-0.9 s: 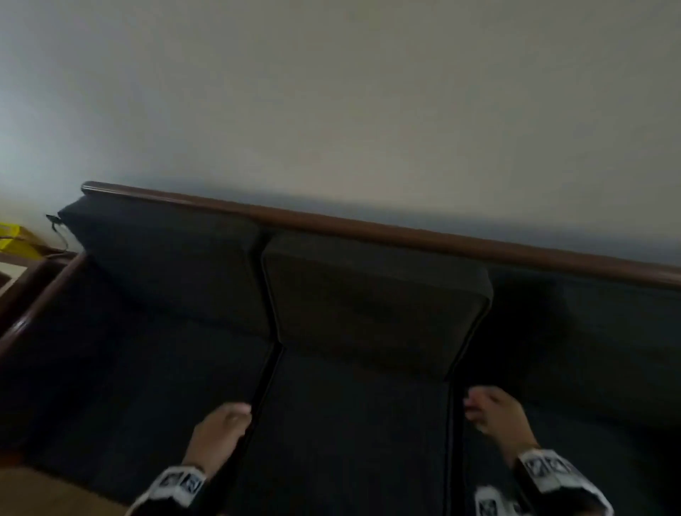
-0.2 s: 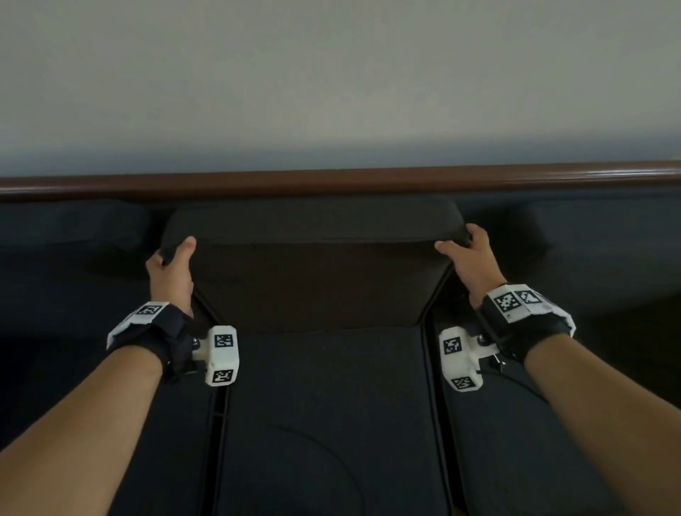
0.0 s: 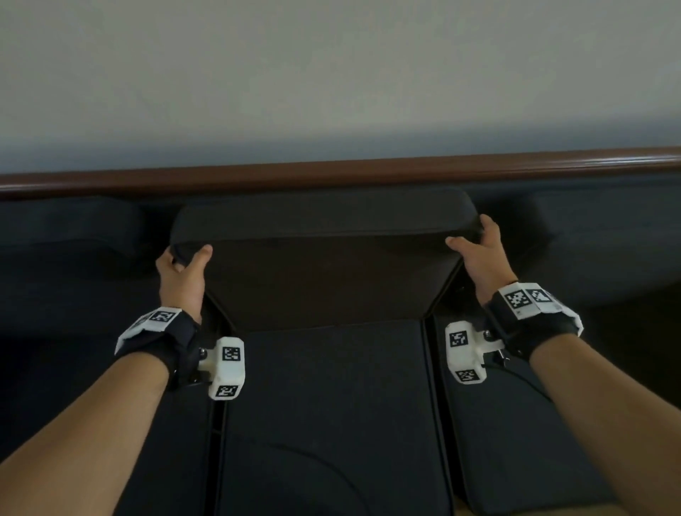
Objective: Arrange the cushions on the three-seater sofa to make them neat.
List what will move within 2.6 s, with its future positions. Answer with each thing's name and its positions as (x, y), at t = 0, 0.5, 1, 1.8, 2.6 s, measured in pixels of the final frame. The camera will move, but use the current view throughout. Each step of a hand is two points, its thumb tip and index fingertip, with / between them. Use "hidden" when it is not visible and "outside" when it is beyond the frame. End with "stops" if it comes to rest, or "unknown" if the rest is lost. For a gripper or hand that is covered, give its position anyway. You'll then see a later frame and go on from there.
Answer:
left hand: (207, 245)/(177, 246) (216, 262)/(195, 243) unknown
right hand: (449, 238)/(480, 219) (450, 256)/(494, 233) unknown

